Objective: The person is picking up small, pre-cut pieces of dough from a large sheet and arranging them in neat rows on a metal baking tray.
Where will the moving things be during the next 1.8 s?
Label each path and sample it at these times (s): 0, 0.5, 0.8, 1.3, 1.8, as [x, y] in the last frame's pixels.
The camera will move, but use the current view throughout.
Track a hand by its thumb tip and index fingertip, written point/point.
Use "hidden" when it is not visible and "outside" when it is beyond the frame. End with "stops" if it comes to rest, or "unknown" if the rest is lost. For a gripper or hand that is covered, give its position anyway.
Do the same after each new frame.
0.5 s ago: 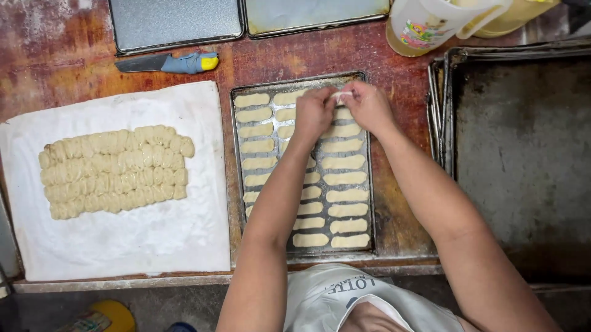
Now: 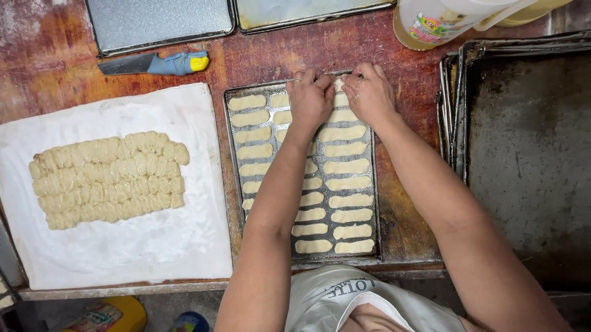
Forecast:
left hand: [333, 89]/[332, 82] [348, 104]/[339, 76] [348, 111]/[334, 80] [301, 114]/[282, 80] [262, 222]/[239, 205]
right hand: [345, 88]/[345, 84] [343, 113]/[341, 80] [342, 117]/[345, 80] [356, 132]/[367, 93] [362, 243]/[385, 212]

